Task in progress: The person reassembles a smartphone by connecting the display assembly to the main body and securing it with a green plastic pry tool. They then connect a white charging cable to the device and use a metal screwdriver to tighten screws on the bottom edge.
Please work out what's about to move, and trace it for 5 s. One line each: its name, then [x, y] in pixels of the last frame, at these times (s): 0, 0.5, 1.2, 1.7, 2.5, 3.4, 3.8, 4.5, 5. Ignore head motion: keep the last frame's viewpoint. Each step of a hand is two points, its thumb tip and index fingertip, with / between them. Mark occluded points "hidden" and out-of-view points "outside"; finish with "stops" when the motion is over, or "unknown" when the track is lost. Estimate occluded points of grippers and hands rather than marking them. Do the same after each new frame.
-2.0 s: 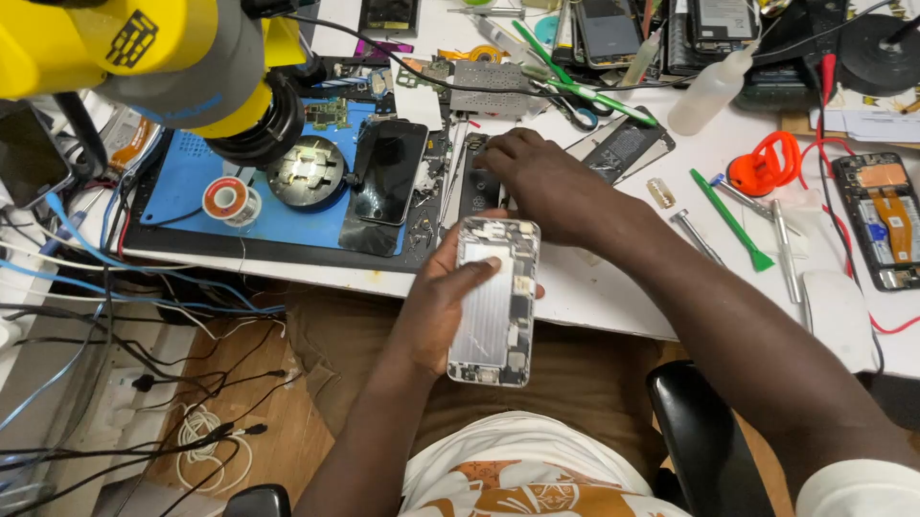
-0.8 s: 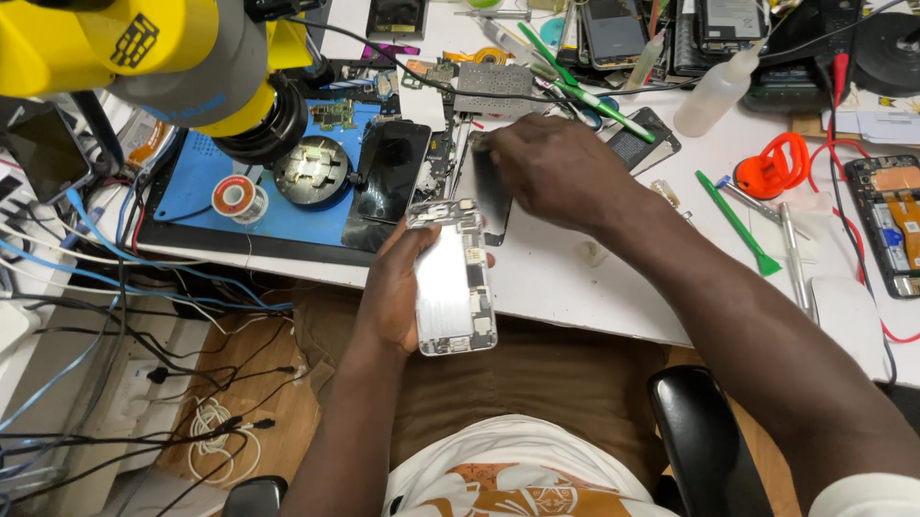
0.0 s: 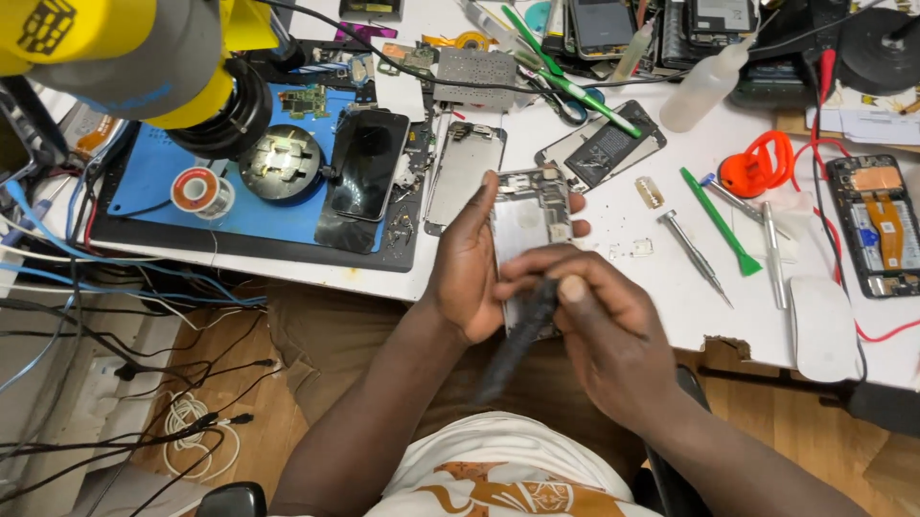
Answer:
open smartphone body: [532, 237] [535, 274] [508, 262] [511, 270] [518, 272] [420, 265] [388, 266] [430, 283] [467, 320]
black phone battery: [519, 340] [520, 276] [498, 268] [502, 280] [504, 273] [411, 273] [380, 273] [421, 288] [467, 320]
metal-backed display assembly: [464, 177] [464, 177] [464, 177] [464, 177] [464, 177] [462, 179] [474, 241] [581, 203] [531, 277]
left hand: [490, 173]/[576, 203] [491, 192]/[582, 224] [516, 216]/[549, 206] [529, 246]/[557, 216] [529, 245]/[520, 207] [418, 239]/[419, 191] [385, 232]/[378, 169] [412, 206]/[439, 182] [485, 231]/[570, 204]
right hand: [567, 286]/[534, 292] [525, 345]/[522, 330] [555, 311]/[597, 229] [542, 307]/[563, 245] [557, 302]/[564, 250] [496, 329]/[457, 247] [480, 316]/[473, 290] [645, 238]/[669, 272] [557, 366]/[564, 378]

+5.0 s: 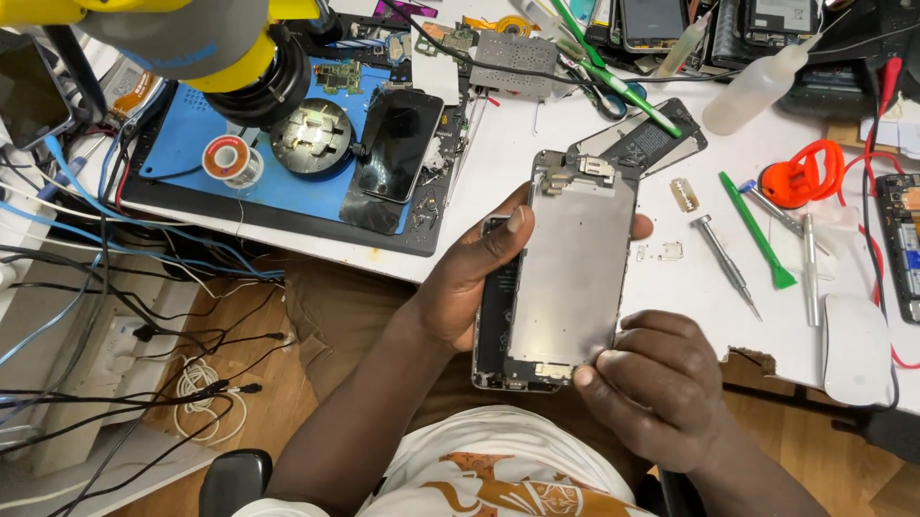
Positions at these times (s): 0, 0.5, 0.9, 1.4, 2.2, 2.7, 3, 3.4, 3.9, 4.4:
open smartphone body: [496, 309] [493, 306] [490, 321] [502, 326] [526, 331] [546, 368] [538, 349] [517, 312] [527, 362] [534, 408]
black phone battery: [496, 309] [493, 310] [490, 328] [503, 332] [515, 331] [536, 367] [525, 348] [504, 311] [510, 356] [523, 405]
metal-backed display assembly: [571, 270] [562, 263] [572, 287] [589, 294] [686, 207] [612, 233] [564, 199] [487, 149] [503, 151] [563, 201]
left hand: [525, 219]/[611, 198] [508, 229]/[588, 175] [517, 259]/[554, 195] [531, 269]/[579, 204] [517, 205]/[595, 237] [537, 238]/[649, 286] [506, 228]/[611, 266] [450, 193]/[560, 201] [455, 191]/[565, 203] [503, 235]/[606, 294]
right hand: [582, 363]/[589, 377] [611, 335]/[669, 328] [653, 280]/[665, 264] [643, 286]/[657, 264] [803, 184]/[813, 134] [637, 134]/[647, 125] [652, 192]/[668, 173] [591, 292]/[589, 251] [563, 343]/[561, 256] [590, 308]/[596, 262]

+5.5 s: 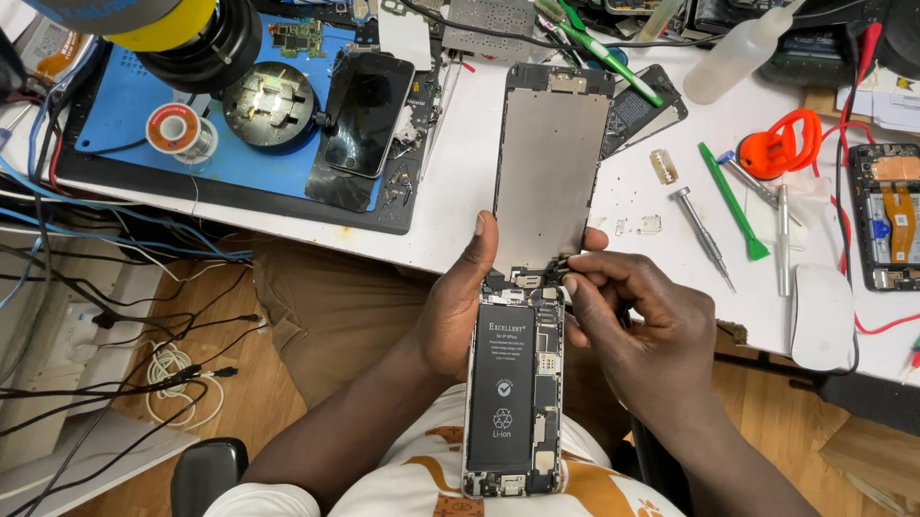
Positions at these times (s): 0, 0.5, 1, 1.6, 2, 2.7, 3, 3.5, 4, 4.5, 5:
open smartphone body: [516, 388] [517, 388] [517, 389] [515, 390] [517, 389] [517, 387] [525, 350] [530, 292] [530, 290] [528, 295] [518, 320]
black phone battery: [503, 386] [505, 385] [506, 384] [504, 385] [506, 384] [505, 384] [512, 347] [519, 290] [518, 288] [517, 291] [508, 313]
metal-backed display assembly: [549, 172] [563, 171] [599, 205] [592, 199] [599, 204] [594, 202] [580, 145] [572, 93] [585, 87] [588, 96] [592, 116]
left hand: [489, 217]/[592, 230] [493, 219]/[599, 241] [504, 247]/[606, 260] [484, 232]/[604, 262] [489, 232]/[607, 266] [479, 230]/[607, 268] [478, 189]/[609, 218] [487, 132]/[605, 164] [499, 126]/[608, 160] [492, 125]/[608, 169] [495, 142]/[617, 196]
right hand: [576, 280]/[577, 268] [610, 309]/[557, 300] [585, 331]/[556, 309] [570, 329]/[551, 307] [576, 316]/[553, 306] [565, 329]/[552, 306] [563, 279]/[556, 269] [581, 235]/[568, 212] [586, 249]/[565, 216] [583, 256]/[562, 218] [585, 280]/[566, 243]

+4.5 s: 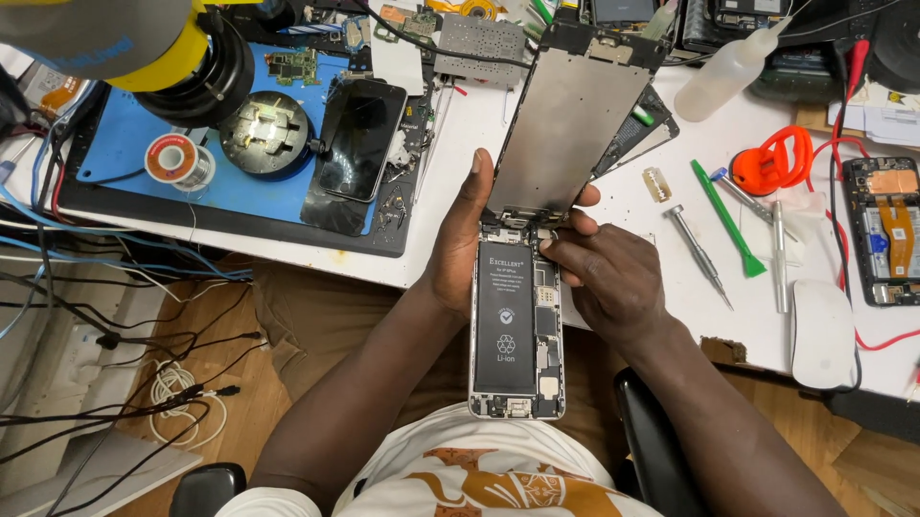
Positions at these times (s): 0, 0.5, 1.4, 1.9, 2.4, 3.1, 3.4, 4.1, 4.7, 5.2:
open smartphone body: [517, 322] [508, 347] [537, 324] [529, 326] [531, 326] [540, 330] [537, 331] stops
black phone battery: [506, 317] [498, 339] [524, 329] [516, 330] [519, 328] [529, 331] [527, 332] [525, 339] stops
metal-backed display assembly: [571, 126] [576, 144] [572, 137] [579, 158] [603, 170] [615, 182] [612, 177] [611, 182] [614, 190] [610, 191]
left hand: [477, 155]/[594, 196] [481, 171]/[603, 222] [478, 208]/[556, 184] [486, 218]/[548, 176] [499, 221]/[569, 183] [500, 237]/[575, 193] [497, 231]/[574, 188] [498, 231]/[571, 194] [500, 234]/[571, 201] [499, 236]/[568, 201]
right hand: [570, 283]/[550, 244] [572, 308]/[554, 269] [535, 236]/[536, 223] [528, 241]/[528, 239] [529, 241]/[523, 247] [522, 246]/[538, 253] [535, 241]/[522, 230] [544, 234]/[524, 230] [534, 260]/[537, 244] [529, 260]/[529, 245]

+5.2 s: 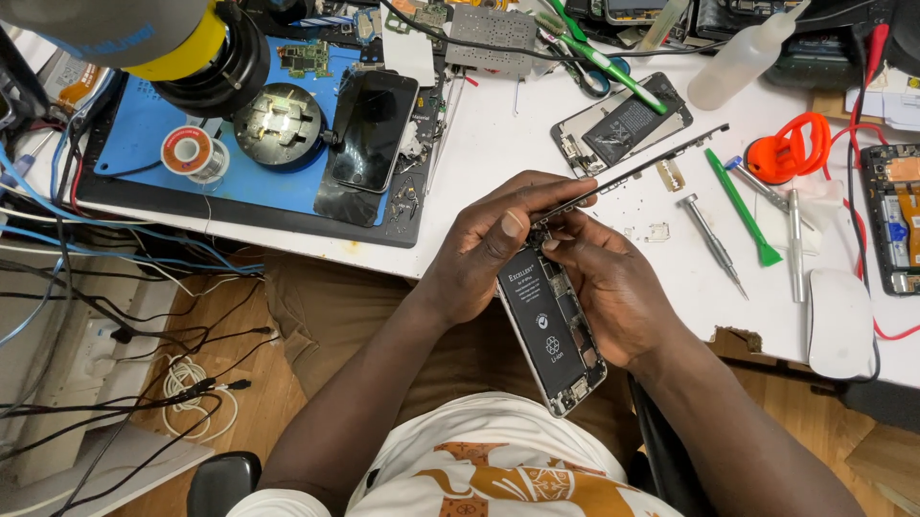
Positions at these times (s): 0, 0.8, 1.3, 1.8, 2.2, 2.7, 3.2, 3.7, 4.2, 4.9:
metal-backed display assembly: [630, 174] [639, 190] [618, 160] [612, 159] [605, 155] [596, 153] [590, 151] [604, 163] [599, 158] [599, 156]
left hand: [519, 218]/[586, 187] [526, 229]/[596, 198] [512, 211]/[575, 178] [508, 215]/[568, 181] [500, 217]/[568, 182] [492, 215]/[567, 182] [486, 213]/[563, 187] [500, 224]/[565, 185] [500, 222]/[570, 188] [499, 220]/[572, 190]
right hand: [544, 248]/[544, 233] [543, 247]/[546, 245] [549, 254]/[552, 232] [534, 251]/[529, 228] [557, 237]/[553, 223] [555, 236]/[540, 209] [541, 251]/[530, 219] [559, 227]/[545, 224] [562, 224]/[536, 219] [550, 236]/[544, 223]

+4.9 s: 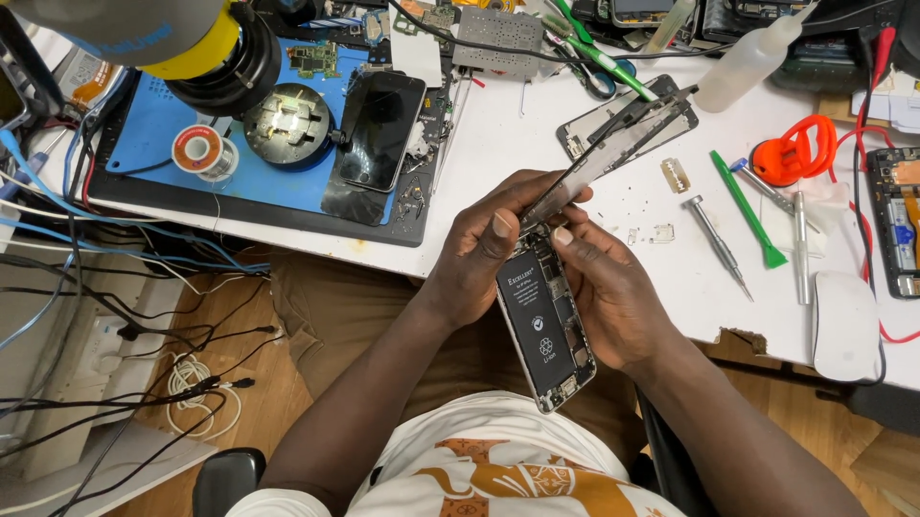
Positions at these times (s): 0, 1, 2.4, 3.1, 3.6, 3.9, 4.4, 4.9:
open smartphone body: [546, 322] [546, 320] [550, 321] [545, 326] [553, 326] [552, 325] [531, 311] [558, 300]
black phone battery: [538, 323] [539, 320] [541, 321] [537, 327] [543, 325] [544, 325] [521, 310] [545, 295]
metal-backed display assembly: [607, 155] [622, 163] [620, 153] [625, 168] [631, 192] [630, 180] [589, 145] [576, 151]
left hand: [508, 217]/[580, 189] [520, 224]/[582, 182] [528, 206]/[576, 173] [525, 214]/[585, 187] [529, 222]/[589, 202] [535, 217]/[587, 195] [505, 181]/[547, 181] [495, 169]/[547, 197]
right hand: [557, 235]/[551, 222] [547, 247]/[561, 240] [542, 244]/[539, 231] [552, 251]/[557, 238] [548, 254]/[563, 243] [549, 250]/[548, 239] [555, 250]/[536, 228] [535, 286]/[543, 208]

